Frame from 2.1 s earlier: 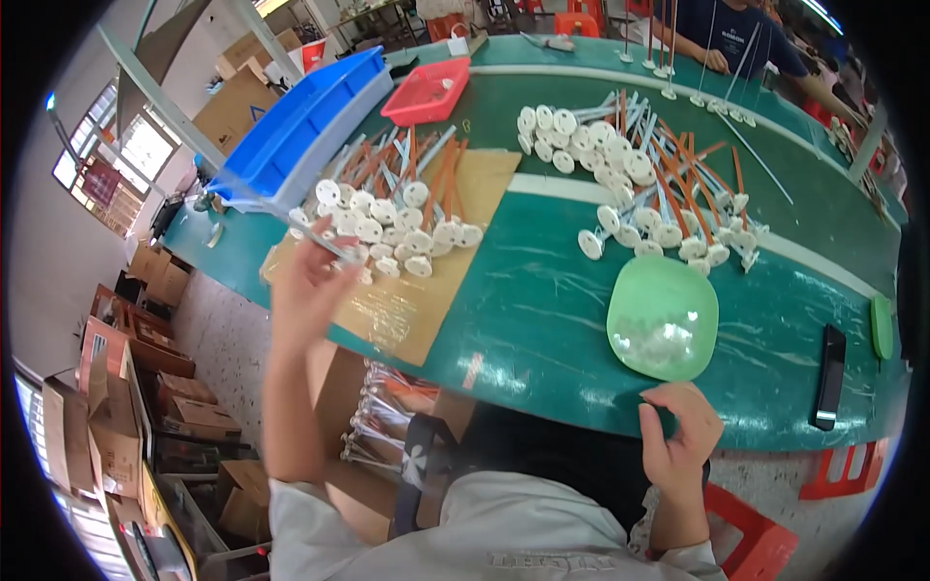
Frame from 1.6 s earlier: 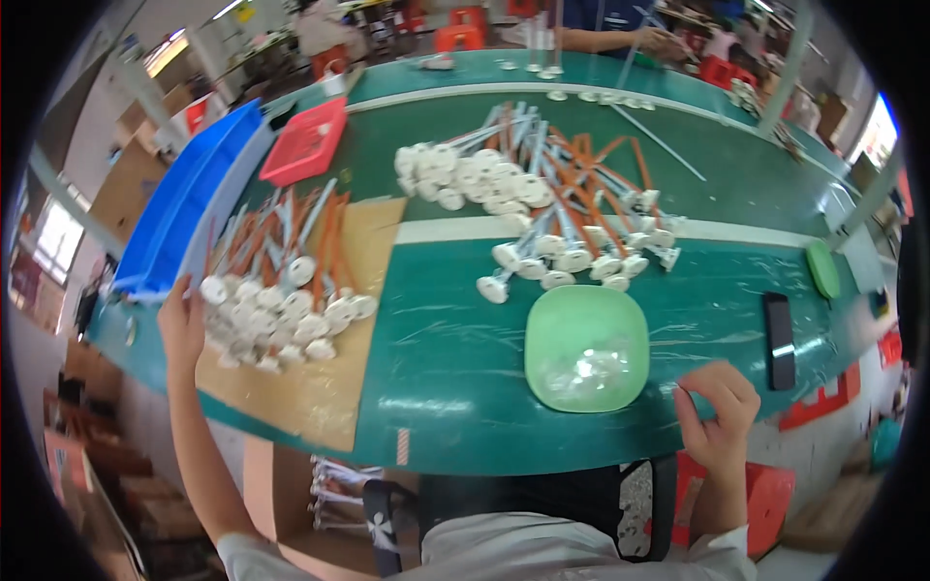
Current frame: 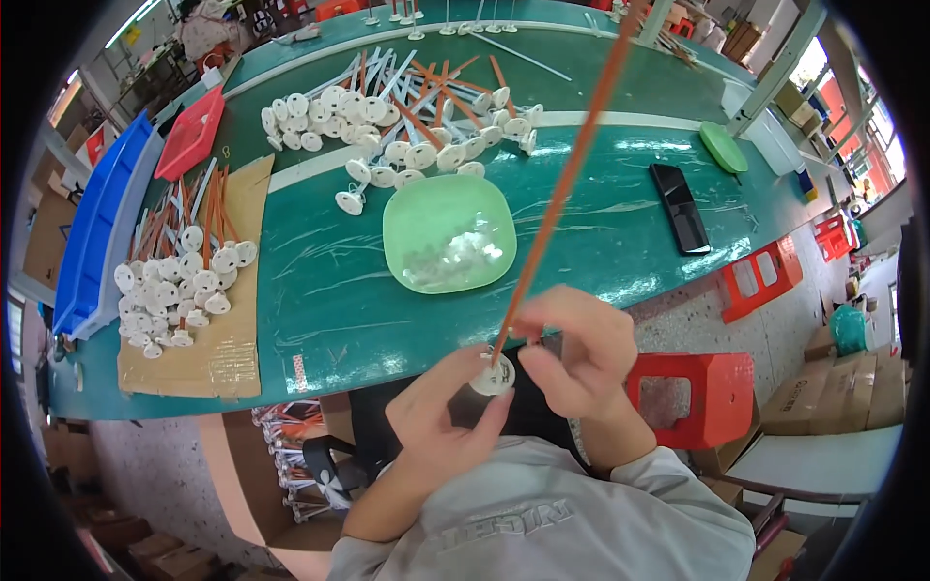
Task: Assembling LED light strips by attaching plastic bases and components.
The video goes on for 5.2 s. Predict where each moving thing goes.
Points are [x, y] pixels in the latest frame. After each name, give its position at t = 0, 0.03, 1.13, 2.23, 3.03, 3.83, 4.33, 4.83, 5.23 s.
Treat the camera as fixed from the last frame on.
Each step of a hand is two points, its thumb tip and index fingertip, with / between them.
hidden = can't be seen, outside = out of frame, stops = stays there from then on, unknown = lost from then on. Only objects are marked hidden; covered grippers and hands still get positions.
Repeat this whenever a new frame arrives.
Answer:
LED strip with round white base: [552, 218] [525, 227] [399, 253] [280, 238] [283, 240] [283, 262] [355, 317] [359, 325] [342, 331]
small clear plastic tab: hidden hidden hidden hidden hidden [450, 313] [442, 393] [439, 407] [432, 409]
left hand: [506, 393]/[488, 357] [505, 400]/[485, 358] [428, 415]/[430, 363] [331, 336]/[319, 298] [364, 358]/[348, 322] [375, 354]/[352, 319] [388, 428]/[389, 374] [355, 438]/[372, 384] [345, 466]/[360, 379]
right hand: [537, 324]/[533, 316] [534, 340]/[531, 325] [475, 399]/[476, 392] [504, 250]/[498, 236] [461, 243]/[457, 236] [469, 309]/[465, 302] [446, 401]/[481, 386] [447, 410]/[463, 398] [443, 417]/[443, 403]

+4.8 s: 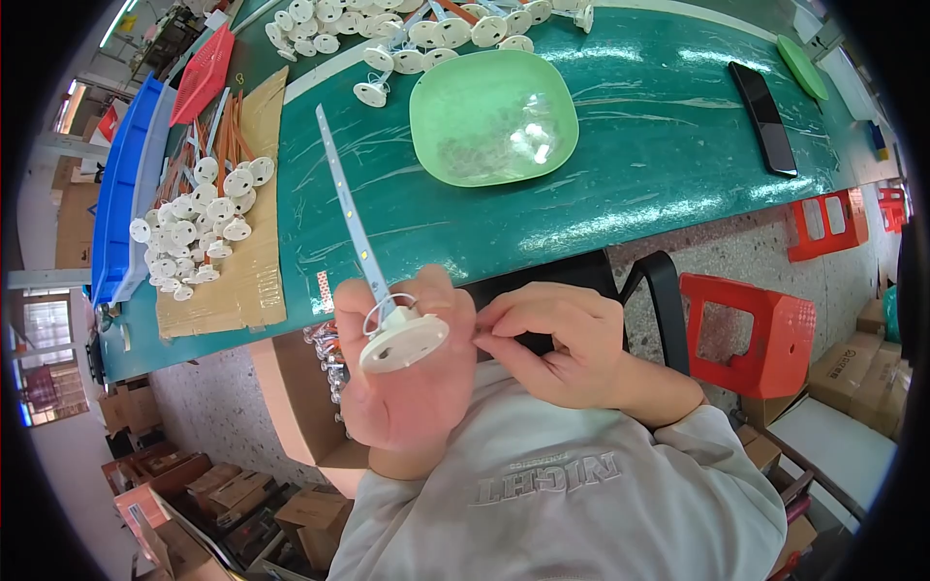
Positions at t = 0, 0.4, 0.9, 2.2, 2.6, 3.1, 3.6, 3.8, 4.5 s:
LED strip with round white base: [356, 235] [328, 246] [328, 264] [352, 338] [313, 305] [95, 264] [149, 200] hidden hidden
small clear plastic tab: [477, 333] [469, 334] [481, 345] [478, 352] hidden hidden hidden hidden hidden
left hand: [355, 385]/[374, 313] [340, 422]/[352, 310] [372, 456]/[384, 368] [494, 384]/[452, 345] [483, 369]/[465, 344] [150, 287]/[148, 272] [148, 254]/[138, 242] [134, 291]/[123, 288] [290, 254]/[292, 254]
right hand: [487, 336]/[506, 323] [483, 344]/[482, 328] [507, 338]/[503, 327] [509, 349]/[498, 338] [492, 352]/[487, 343] [538, 267]/[541, 253] [585, 210]/[594, 206] [579, 64]/[587, 57] [548, 19]/[550, 8]

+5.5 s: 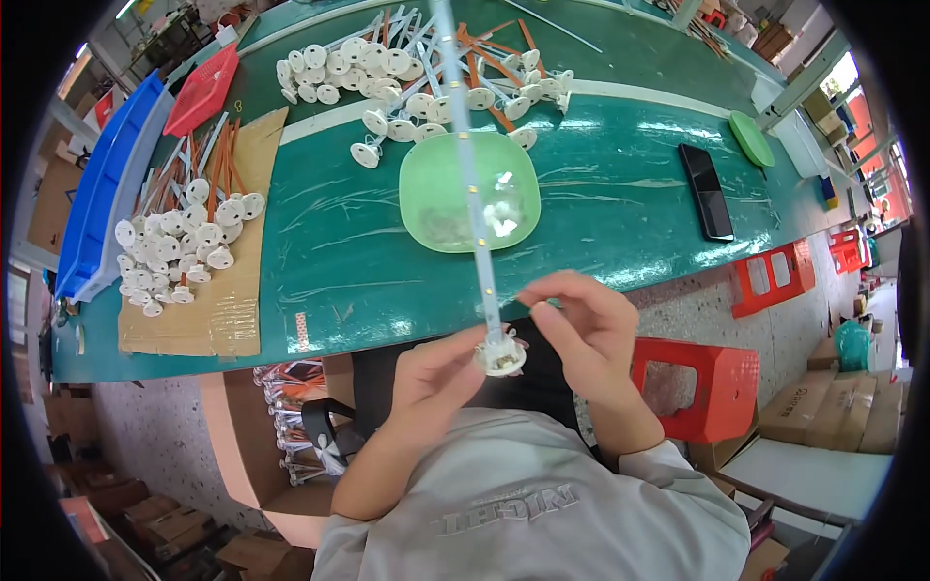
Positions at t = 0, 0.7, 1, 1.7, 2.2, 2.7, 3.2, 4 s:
LED strip with round white base: [472, 196] [376, 204] [362, 225] [273, 183] [335, 174] [320, 173] [307, 177] [306, 184]
left hand: [477, 364]/[499, 325] [444, 376]/[451, 336] [416, 376]/[432, 336] [373, 305]/[363, 262] [382, 306]/[381, 266] [402, 317]/[390, 275] [405, 318]/[390, 278] [415, 320]/[395, 279]
right hand: [537, 312]/[536, 286] [481, 352]/[490, 333] [467, 354]/[466, 342] [507, 191]/[490, 181] [491, 188]/[482, 172] [487, 197]/[488, 190] [480, 170]/[474, 167] [477, 190]/[470, 175]

